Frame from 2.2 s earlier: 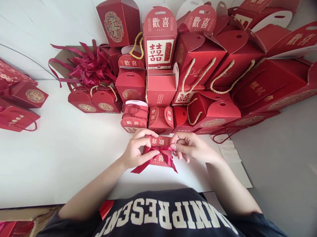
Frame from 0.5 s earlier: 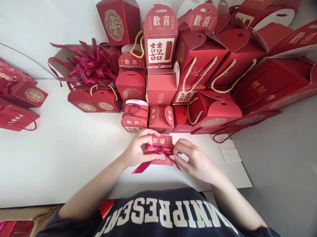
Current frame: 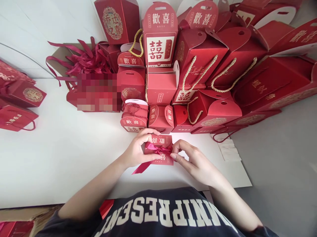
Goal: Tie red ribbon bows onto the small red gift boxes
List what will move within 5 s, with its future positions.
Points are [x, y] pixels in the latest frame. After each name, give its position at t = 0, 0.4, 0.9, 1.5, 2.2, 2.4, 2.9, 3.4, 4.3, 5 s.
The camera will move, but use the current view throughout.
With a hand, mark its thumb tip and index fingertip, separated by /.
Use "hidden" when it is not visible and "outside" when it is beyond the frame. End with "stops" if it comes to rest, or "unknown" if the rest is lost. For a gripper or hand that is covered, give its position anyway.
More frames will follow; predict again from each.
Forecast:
left hand: [161, 157]/[154, 150] [161, 154]/[157, 148] [156, 143]/[145, 151] [161, 147]/[154, 147] [161, 152]/[148, 149] [161, 152]/[146, 152] [159, 155]/[153, 149] [158, 153]/[153, 147] [152, 148]/[143, 157] [152, 148]/[139, 151]
right hand: [173, 154]/[177, 158] [174, 148]/[177, 149] [168, 150]/[171, 154] [179, 149]/[186, 159] [174, 147]/[172, 148] [170, 149]/[174, 153] [170, 147]/[173, 152] [172, 145]/[175, 151] [173, 156]/[178, 157] [175, 156]/[184, 161]

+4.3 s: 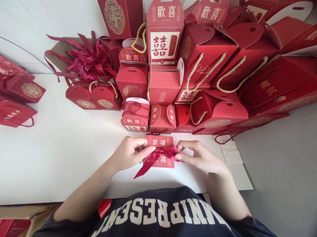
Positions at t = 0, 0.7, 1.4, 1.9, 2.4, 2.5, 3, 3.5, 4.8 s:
small red gift box with cord handles: [160, 152] [157, 149] [159, 152] [158, 151] [162, 160] [162, 161] [165, 166] [164, 165] [160, 162]
red satin ribbon bow: [159, 152] [156, 149] [158, 150] [157, 150] [160, 160] [161, 155] [162, 158] [162, 160] [159, 160]
left hand: [153, 148]/[143, 157] [153, 148]/[139, 151] [155, 161]/[149, 150] [156, 155]/[149, 147] [146, 163]/[147, 159] [145, 154]/[152, 147] [144, 156]/[136, 161] [141, 156]/[133, 162] [155, 158]/[146, 160]
right hand: [175, 157]/[179, 158] [176, 157]/[185, 162] [174, 148]/[174, 146] [170, 154]/[175, 154] [173, 167]/[181, 169] [172, 156]/[178, 163] [181, 188]/[175, 173] [178, 158]/[183, 166] [171, 158]/[175, 166]

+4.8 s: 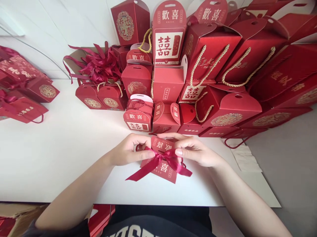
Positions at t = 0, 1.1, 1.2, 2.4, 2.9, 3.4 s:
small red gift box with cord handles: [161, 159] [157, 153] [157, 153] [157, 157] [156, 155] [156, 152]
red satin ribbon bow: [160, 156] [158, 149] [158, 149] [154, 154] [154, 153] [154, 150]
left hand: [156, 154]/[146, 157] [148, 149]/[136, 156] [148, 148]/[136, 157] [153, 164]/[148, 152] [153, 164]/[137, 148] [152, 158]/[137, 143]
right hand: [174, 154]/[178, 164] [178, 145]/[181, 151] [172, 162]/[181, 166] [177, 146]/[170, 140] [169, 149]/[176, 156] [169, 145]/[177, 152]

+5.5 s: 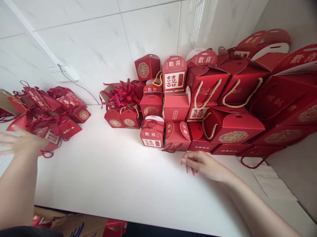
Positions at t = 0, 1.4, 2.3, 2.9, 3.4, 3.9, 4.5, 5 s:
small red gift box with candy inside: [153, 133] [181, 162] [182, 162] [180, 164] [177, 163] [176, 159] [176, 159] [172, 160]
left hand: [64, 130]/[30, 116] [172, 178]/[179, 171] [162, 164]/[155, 175] [159, 167]/[152, 177] [157, 167]/[152, 178] [174, 167]/[173, 163] [177, 168]/[177, 136] [138, 110]/[139, 109]
right hand: [182, 159]/[186, 169] [179, 157]/[186, 166] [200, 167]/[194, 168] [196, 164]/[186, 159] [190, 166]/[178, 142] [192, 149]/[185, 148] [191, 145]/[190, 140] [180, 168]/[171, 155]

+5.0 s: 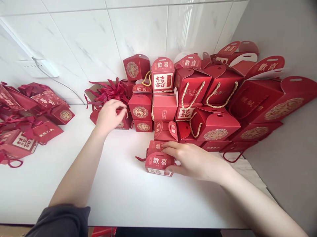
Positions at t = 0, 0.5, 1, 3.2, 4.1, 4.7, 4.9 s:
small red gift box with candy inside: [160, 160] [160, 160] [160, 159] [162, 166] [151, 164] stops
long red satin ribbon: hidden [113, 94] [94, 79] [235, 143] [187, 158] stops
left hand: [127, 111]/[128, 110] [123, 107]/[129, 105] [98, 81]/[89, 73] [158, 152]/[164, 151] [157, 144]/[162, 151] [157, 146]/[163, 149] [158, 148]/[162, 153]
right hand: [168, 168]/[160, 156] [168, 167]/[160, 156] [166, 162]/[161, 153] [258, 111]/[246, 122] [176, 154]/[179, 164] [174, 151]/[178, 164] [173, 152]/[179, 164]

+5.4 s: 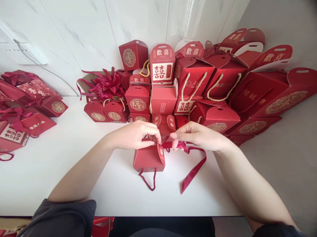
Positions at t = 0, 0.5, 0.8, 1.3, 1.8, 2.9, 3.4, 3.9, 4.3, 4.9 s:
small red gift box with candy inside: [149, 157] [149, 157] [149, 157] [149, 155] [147, 158] [144, 158] [146, 157] [146, 158] [146, 157] [141, 157]
long red satin ribbon: [182, 146] [182, 151] [178, 149] [168, 148] [164, 150] [155, 148] [156, 148] [151, 152] [148, 150] [144, 148]
left hand: [154, 143]/[159, 147] [152, 142]/[153, 142] [156, 138]/[154, 146] [149, 131]/[142, 139] [142, 158]/[129, 158] [116, 136]/[109, 145] [133, 144]/[138, 132] [145, 157]/[133, 149] [130, 147]/[118, 150] [119, 143]/[104, 148]
right hand: [171, 137]/[172, 150] [170, 141]/[172, 154] [170, 140]/[170, 152] [164, 140]/[162, 147] [140, 143]/[143, 152] [143, 139]/[142, 144] [167, 148]/[172, 156] [158, 154]/[157, 152] [163, 160]/[164, 160] [164, 132]/[167, 133]

